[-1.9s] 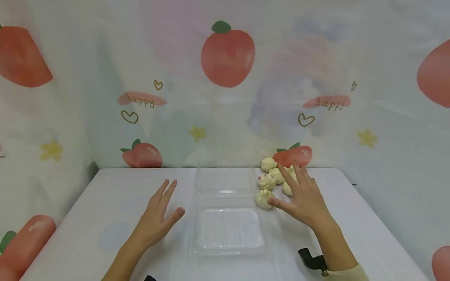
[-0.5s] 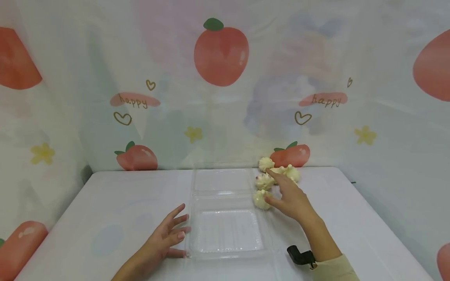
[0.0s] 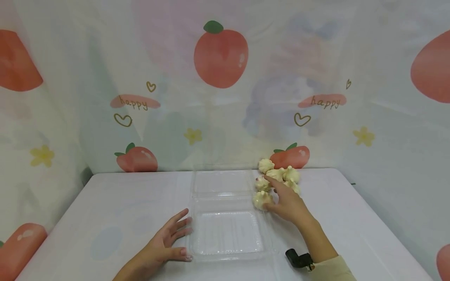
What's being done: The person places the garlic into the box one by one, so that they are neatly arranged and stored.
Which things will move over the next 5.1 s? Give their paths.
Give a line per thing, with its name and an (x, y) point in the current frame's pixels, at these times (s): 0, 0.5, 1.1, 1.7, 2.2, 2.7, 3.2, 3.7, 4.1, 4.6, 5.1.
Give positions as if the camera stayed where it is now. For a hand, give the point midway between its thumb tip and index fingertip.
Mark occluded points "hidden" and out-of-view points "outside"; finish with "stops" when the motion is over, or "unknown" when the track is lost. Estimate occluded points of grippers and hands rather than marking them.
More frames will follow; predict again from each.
white garlic bulb: (262, 201) (262, 201) (263, 201) (266, 199) (269, 196) (271, 192) (270, 190) (267, 189) (265, 188) (261, 189) (255, 192)
right hand: (272, 191) (269, 195) (269, 200) (272, 197) (275, 194) (276, 192) (276, 190) (273, 190) (270, 190) (266, 191) (261, 194)

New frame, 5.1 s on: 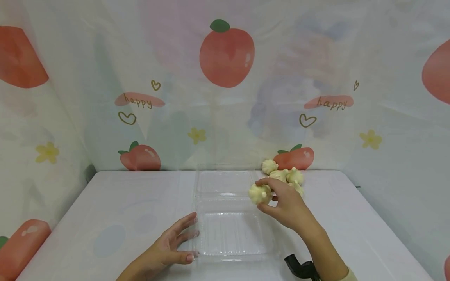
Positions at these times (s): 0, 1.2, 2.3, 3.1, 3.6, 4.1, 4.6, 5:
white garlic bulb: (259, 194) (243, 206) (227, 219) (217, 235) (213, 240) (209, 244) stops
right hand: (265, 196) (247, 207) (233, 221) (223, 234) (219, 240) (219, 240) (223, 232) (233, 219)

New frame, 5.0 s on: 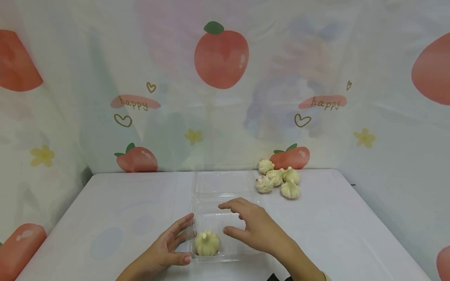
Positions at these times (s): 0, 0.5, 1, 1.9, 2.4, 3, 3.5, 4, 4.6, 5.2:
right hand: (229, 219) (238, 210) (252, 196) (270, 186) (278, 182) (286, 181) (289, 180) (293, 180) (296, 182) (295, 188)

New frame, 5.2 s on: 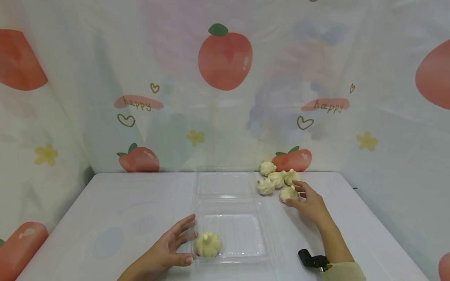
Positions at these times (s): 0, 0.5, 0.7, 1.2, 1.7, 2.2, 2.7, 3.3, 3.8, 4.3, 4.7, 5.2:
white garlic bulb: (289, 195) (287, 200) (287, 202) (285, 203) (284, 200) (282, 195) (279, 193) (274, 193) (268, 194) (261, 197) (255, 201) (247, 208)
right hand: (297, 190) (291, 197) (291, 198) (290, 197) (288, 195) (287, 191) (285, 190) (279, 190) (272, 193) (266, 196) (261, 200) (251, 208)

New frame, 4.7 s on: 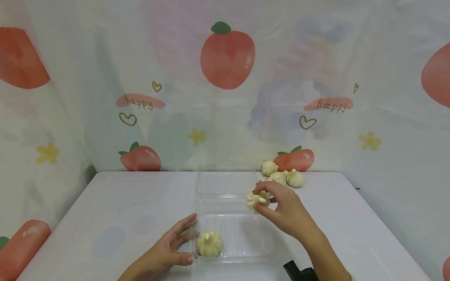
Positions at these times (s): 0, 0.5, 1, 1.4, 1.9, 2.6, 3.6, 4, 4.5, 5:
white garlic bulb: (257, 201) (249, 208) (241, 217) (236, 224) (233, 234) (232, 243) stops
right hand: (262, 200) (253, 208) (243, 217) (239, 225) (236, 234) (233, 241) (242, 221) (251, 208) (264, 191) (282, 179)

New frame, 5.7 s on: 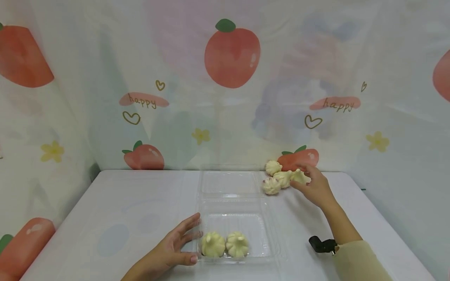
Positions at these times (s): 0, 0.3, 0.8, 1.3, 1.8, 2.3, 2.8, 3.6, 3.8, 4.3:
white garlic bulb: (300, 179) (300, 179) (299, 179) (299, 179) (299, 179) (301, 180) (301, 184) (290, 188) (289, 188) (283, 191)
right hand: (301, 173) (303, 171) (303, 172) (304, 177) (304, 177) (305, 177) (305, 181) (293, 186) (291, 187) (286, 190)

